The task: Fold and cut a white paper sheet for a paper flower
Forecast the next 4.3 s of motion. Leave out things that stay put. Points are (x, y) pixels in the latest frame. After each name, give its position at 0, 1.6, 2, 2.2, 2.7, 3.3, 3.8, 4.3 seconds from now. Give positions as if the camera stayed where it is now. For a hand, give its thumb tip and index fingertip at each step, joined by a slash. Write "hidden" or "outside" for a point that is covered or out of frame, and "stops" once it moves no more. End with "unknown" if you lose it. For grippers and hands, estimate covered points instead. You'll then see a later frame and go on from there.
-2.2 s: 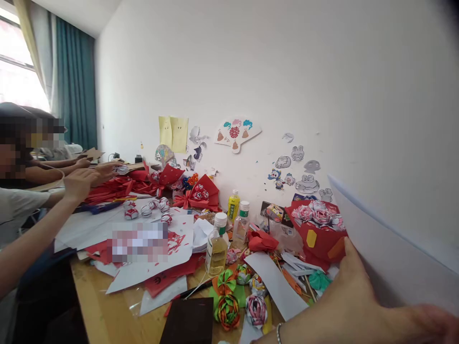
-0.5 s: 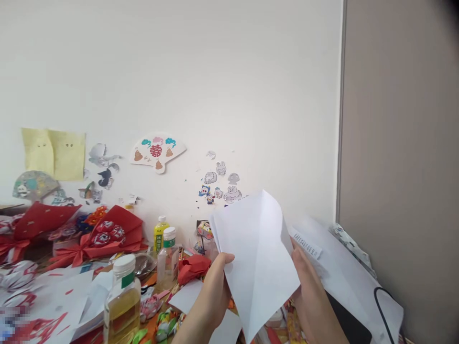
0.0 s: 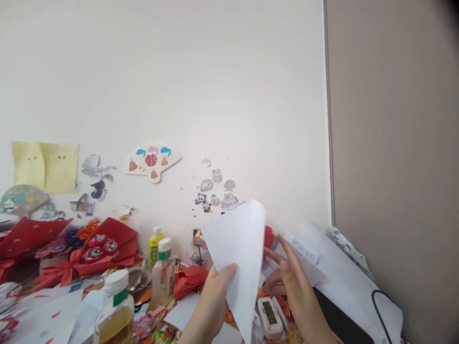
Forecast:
white paper sheet: (240, 263) (253, 292) (253, 290) (253, 289) (250, 288) (254, 284) (233, 271) (234, 255)
left hand: (238, 264)/(234, 252) (235, 260)/(235, 254) (228, 255)/(228, 254) (227, 255)/(226, 255) (254, 261)/(259, 258) (219, 254)/(220, 249) (204, 249)/(204, 246) (223, 256)/(215, 246)
right hand: (283, 255)/(280, 238) (275, 268)/(265, 267) (284, 264)/(275, 263) (282, 264)/(274, 267) (265, 278)/(267, 251) (287, 274)/(282, 262) (280, 281)/(270, 246) (279, 275)/(268, 241)

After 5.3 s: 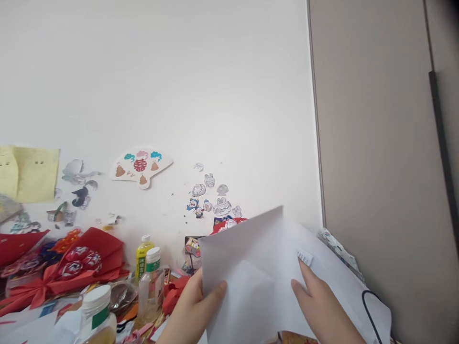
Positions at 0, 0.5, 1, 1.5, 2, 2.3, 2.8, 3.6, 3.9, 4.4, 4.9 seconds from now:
white paper sheet: (258, 282) (227, 277) (244, 296) (262, 299) (263, 301) (249, 306) (246, 307) (244, 319) (244, 322) (248, 328) (244, 324)
left hand: (226, 278)/(225, 265) (226, 264)/(228, 257) (239, 282)/(244, 278) (246, 276)/(248, 260) (245, 276)/(251, 286) (230, 268)/(231, 260) (229, 268)/(230, 269) (225, 263)/(222, 279) (223, 262)/(220, 281) (224, 266)/(224, 284) (220, 262)/(221, 278)
right hand: (298, 277)/(287, 251) (252, 310)/(234, 260) (256, 277)/(260, 253) (263, 265)/(271, 255) (264, 265)/(271, 256) (254, 272)/(260, 259) (252, 273)/(259, 260) (261, 267)/(253, 262) (259, 269)/(252, 263) (267, 261)/(264, 283) (266, 264)/(260, 279)

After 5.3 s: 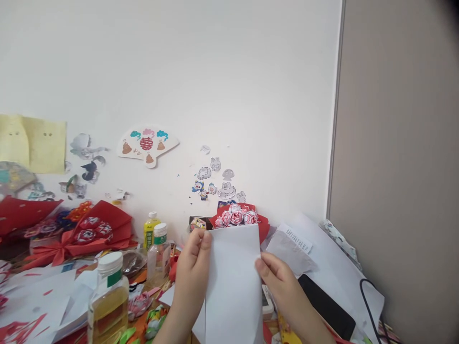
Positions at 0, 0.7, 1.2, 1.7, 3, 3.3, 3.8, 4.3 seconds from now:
white paper sheet: (234, 291) (224, 286) (212, 283) (234, 254) (232, 219) (235, 219) (232, 221) (229, 212)
left hand: (213, 233)/(211, 251) (190, 228)/(194, 242) (171, 230)/(176, 241) (198, 226)/(199, 225) (239, 254)/(226, 274) (240, 255)/(225, 274) (234, 247)/(221, 280) (231, 244)/(216, 277)
right hand: (255, 257)/(255, 274) (243, 264)/(242, 278) (236, 270)/(230, 276) (256, 251)/(251, 263) (282, 263)/(280, 261) (258, 247)/(250, 257) (252, 257)/(246, 250) (252, 256)/(240, 249)

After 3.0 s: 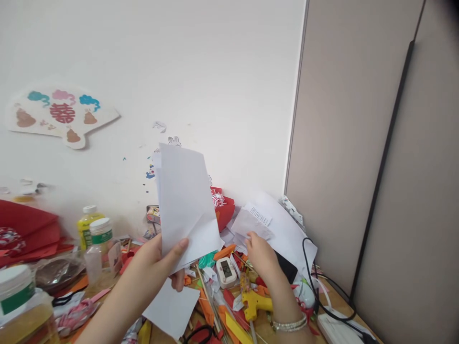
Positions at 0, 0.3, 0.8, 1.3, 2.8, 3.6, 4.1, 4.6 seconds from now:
white paper sheet: (186, 206) (189, 206) (184, 208) (180, 199) (172, 214) (196, 226) (200, 236) (206, 237)
left hand: (192, 241)/(178, 265) (192, 243)/(176, 266) (185, 236)/(169, 273) (181, 234)/(163, 272) (149, 218)/(172, 231) (200, 246)/(185, 203) (117, 249)/(145, 247) unknown
right hand: (243, 240)/(241, 239) (214, 231)/(206, 242) (206, 243)/(200, 237) (206, 241)/(194, 236) (209, 239)/(199, 228) (211, 245)/(211, 219) (247, 230)/(241, 219) (239, 229)/(234, 217)

